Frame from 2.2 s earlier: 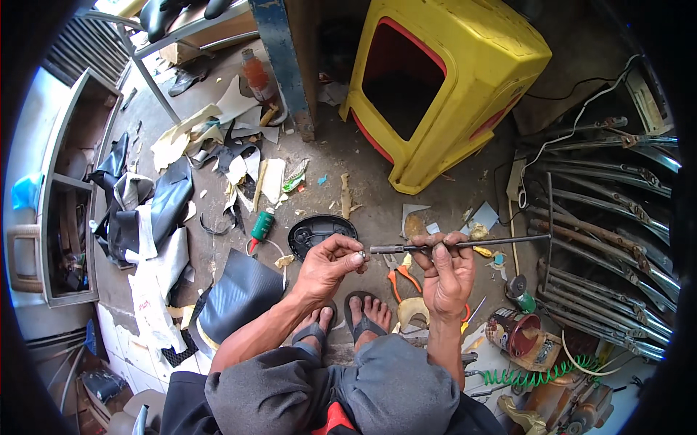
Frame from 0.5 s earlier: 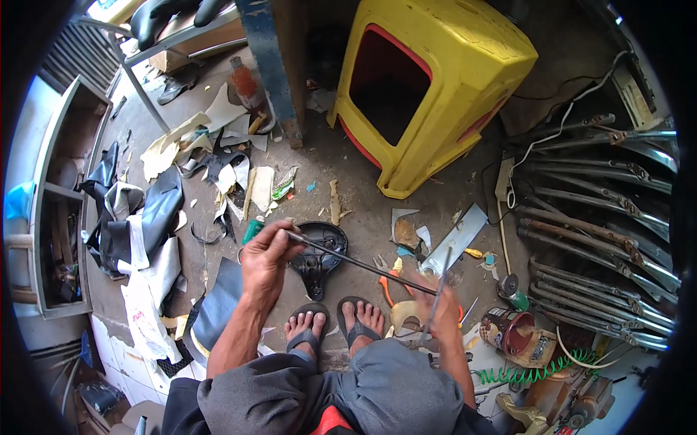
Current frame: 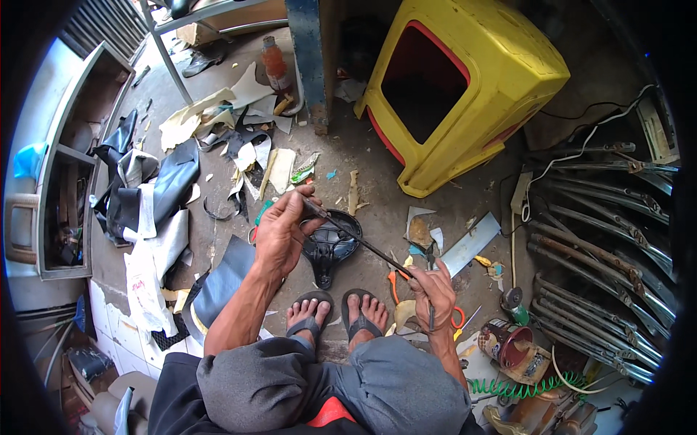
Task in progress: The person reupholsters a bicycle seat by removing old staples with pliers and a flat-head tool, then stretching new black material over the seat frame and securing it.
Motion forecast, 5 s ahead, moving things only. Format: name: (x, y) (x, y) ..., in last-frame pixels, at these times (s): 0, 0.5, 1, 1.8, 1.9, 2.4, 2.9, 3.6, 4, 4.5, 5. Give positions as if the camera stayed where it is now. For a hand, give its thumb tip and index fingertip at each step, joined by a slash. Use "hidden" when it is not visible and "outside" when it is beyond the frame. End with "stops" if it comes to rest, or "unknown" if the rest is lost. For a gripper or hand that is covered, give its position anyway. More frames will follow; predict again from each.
T-handle socket wrench: (368, 246) (354, 251) (383, 254) (402, 274) (392, 275) (391, 273) (397, 272) (383, 292) (381, 277) stops
black bicycle saddle: (329, 244) (329, 244) (327, 243) (316, 218) (303, 216) (307, 216) (304, 210) (275, 203) (293, 236) (311, 260) (318, 277)
left hand: (295, 196)/(309, 189) (304, 191)/(320, 175) (340, 221)/(334, 205) (323, 201)/(314, 184) (310, 199)/(300, 181) (314, 199)/(307, 180) (302, 194)/(299, 173) (253, 186)/(251, 172) (277, 219)/(274, 207) (305, 236)/(304, 230) (322, 257)/(320, 251)
right hand: (408, 286)/(411, 265) (396, 289)/(399, 279) (411, 300)/(412, 291) (428, 313)/(428, 306) (419, 310)/(420, 301) (419, 307)/(420, 298) (422, 306)/(422, 298) (401, 337)/(394, 311) (377, 231)/(377, 217) (376, 236)/(379, 231) (374, 234)/(375, 227)

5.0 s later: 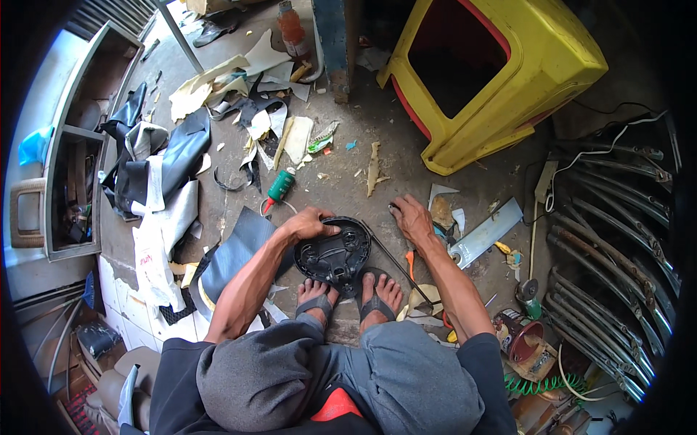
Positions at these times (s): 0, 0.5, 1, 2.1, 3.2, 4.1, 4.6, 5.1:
T-handle socket wrench: (402, 269) (402, 269) (402, 269) (416, 260) (424, 279) (422, 266) (431, 267) (425, 264)
black bicycle saddle: (333, 253) (348, 249) (351, 256) (351, 256) (344, 253) (342, 269) stops
small silver nut: (391, 207) (387, 223) (394, 235) hidden hidden hidden hidden hidden
long tan foam scrap: (374, 169) (374, 169) (374, 169) (374, 169) (374, 169) (374, 169) (374, 169) (389, 190)
left hand: (338, 232)/(336, 226) (344, 224)/(344, 208) (365, 228)/(367, 230) (365, 219)/(366, 214) (356, 253)/(354, 216) (357, 261)/(353, 233) (370, 187)/(375, 182) (384, 200)/(386, 191)
right hand: (394, 210)/(395, 203) (388, 228)/(390, 219) (393, 241)/(398, 225) (410, 269)/(410, 255) (417, 281)/(418, 267) (418, 267)/(419, 255) (419, 268)/(421, 258) (416, 271)/(417, 261)

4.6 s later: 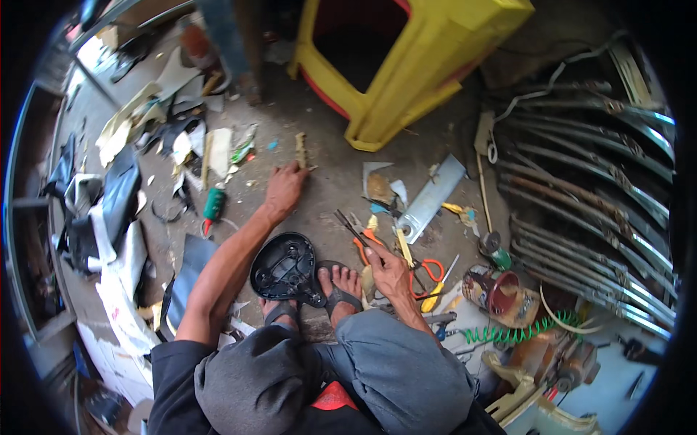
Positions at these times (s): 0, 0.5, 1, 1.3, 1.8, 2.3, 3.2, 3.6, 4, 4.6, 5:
T-handle socket wrench: (372, 252) (368, 254) (391, 241) (392, 239) (375, 233) (366, 225) (362, 233) (365, 233) (364, 235) (358, 238) (357, 241)
long tan foam scrap: (302, 154) (313, 185) (309, 175) (304, 175) (305, 183) stops
small pale foam piece: hidden hidden hidden hidden hidden (307, 178) (301, 190) (297, 196) (311, 196) (302, 199) (294, 208)
left hand: (302, 181)/(306, 175) (316, 193)/(316, 182) (339, 189)/(339, 191) (342, 190)/(341, 187) (283, 178)/(282, 174) (292, 187)/(299, 178) (280, 204)/(295, 195) (287, 203)/(292, 190) (263, 199)/(274, 181) (273, 195)/(275, 185) (290, 204)/(291, 196)
right hand: (369, 250)/(369, 240) (367, 254)/(366, 244) (385, 242)/(390, 234) (391, 243)/(394, 236) (373, 237)/(373, 229) (360, 226)/(361, 212) (354, 234)/(354, 220) (355, 234)/(355, 220) (356, 236)/(355, 220) (349, 238)/(349, 223) (347, 242)/(346, 228)

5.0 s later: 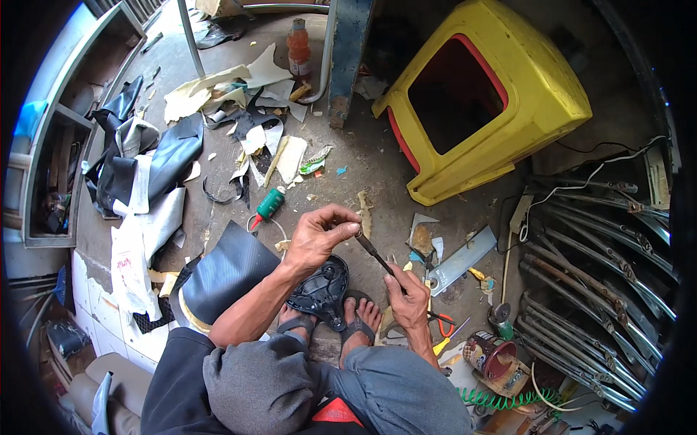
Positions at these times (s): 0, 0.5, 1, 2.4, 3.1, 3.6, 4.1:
small blue scrap: (341, 170) (341, 170) (341, 170) (343, 170) (362, 214) (365, 223) (365, 228)
left hand: (357, 228)/(358, 222) (347, 220)/(345, 212) (308, 217)/(308, 212) (338, 173)/(339, 171) (354, 215)/(353, 216) (360, 222)/(356, 223) (361, 228)/(361, 222)
right hand: (388, 277)/(391, 264) (387, 275)/(389, 262) (401, 282)/(403, 273) (395, 283)/(398, 275) (396, 273)/(401, 264) stops

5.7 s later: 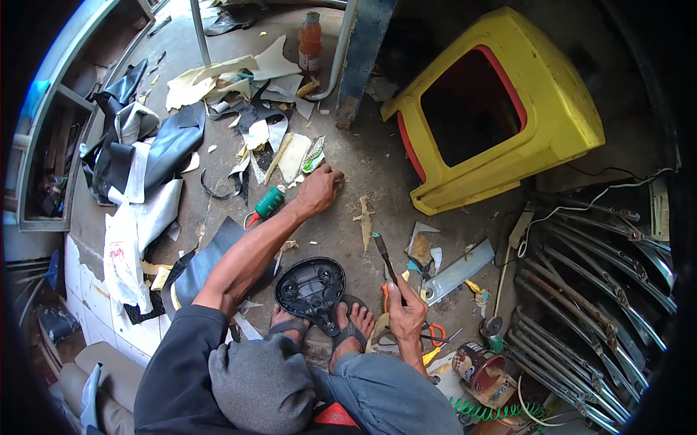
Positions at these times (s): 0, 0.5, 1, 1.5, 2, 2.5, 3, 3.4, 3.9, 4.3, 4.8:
T-handle socket wrench: (396, 283) (391, 279) (392, 280) (393, 286) (389, 290) (395, 294) (389, 299) (391, 314) (393, 306) (394, 301) (382, 299)
black bicycle saddle: (311, 289) (311, 289) (311, 289) (311, 289) (311, 289) (311, 289) (311, 292) (313, 296) (314, 274) (319, 271) (333, 259)
small silver nut: hidden (363, 211) (368, 229) (364, 239) (356, 246) (366, 252) (360, 257) (359, 277) (356, 271) (352, 267) hidden
left hand: (337, 182)/(340, 176) (358, 211)/(358, 207) (364, 230)/(364, 225) (360, 235)/(361, 233) (353, 243)/(359, 241) (345, 236)/(368, 244) (321, 267)/(312, 253) (331, 277)/(324, 267) (335, 246)/(318, 235) (338, 253)/(321, 237) (328, 259)/(329, 236)
right hand: (391, 285)/(397, 274) (388, 281)/(392, 271) (387, 281)/(393, 271) (388, 285)/(392, 272) (383, 291)/(387, 276) (387, 291)/(390, 277) (383, 298)/(388, 284) (386, 315)/(389, 303) (388, 309)/(390, 298) (388, 305)/(390, 291) (377, 302)/(377, 287)

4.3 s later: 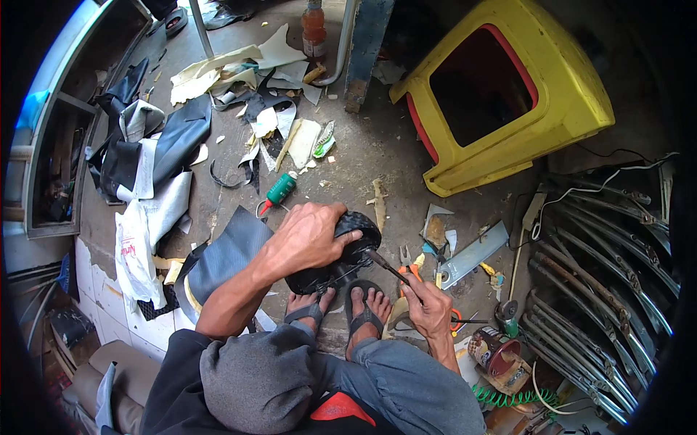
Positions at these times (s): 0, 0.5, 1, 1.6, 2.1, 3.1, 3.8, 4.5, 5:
T-handle socket wrench: (412, 285) (400, 283) (400, 278) (400, 278) (401, 278) (403, 279) (404, 276) stops
black bicycle saddle: (335, 256) (349, 243) (345, 248) (344, 249) (343, 250) (345, 248) (351, 245) (353, 238) (357, 227)
left hand: (355, 236)/(337, 221) (345, 242)/(344, 219) (342, 243)/(345, 218) (341, 240)/(341, 216) (341, 244)/(340, 217) (342, 238)/(342, 214) (344, 237)/(342, 216) (346, 240)/(344, 216) (343, 238)/(350, 208)
right hand: (406, 289)/(407, 275) (395, 286)/(395, 270) (395, 280)/(397, 267) (396, 278)/(398, 266) (397, 279)/(399, 267) (400, 280)/(401, 266) (400, 278)/(403, 263) (394, 275)/(401, 270) (389, 269)/(395, 266)

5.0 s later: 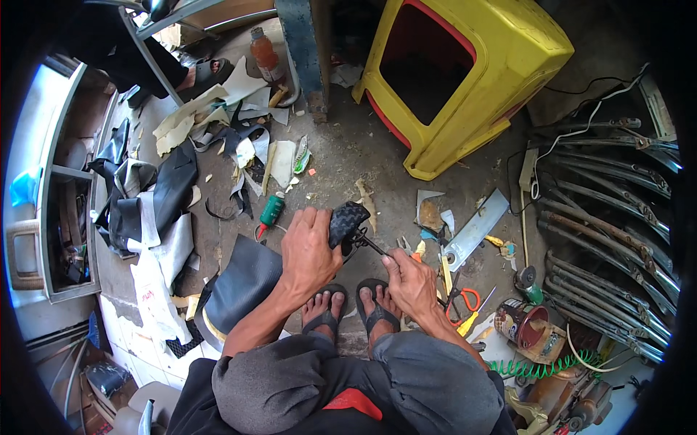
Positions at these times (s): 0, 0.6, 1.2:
black bicycle saddle: (344, 229) (361, 232) (363, 231)
left hand: (332, 242)/(330, 213) (352, 255)/(353, 217) (351, 254)/(352, 214)

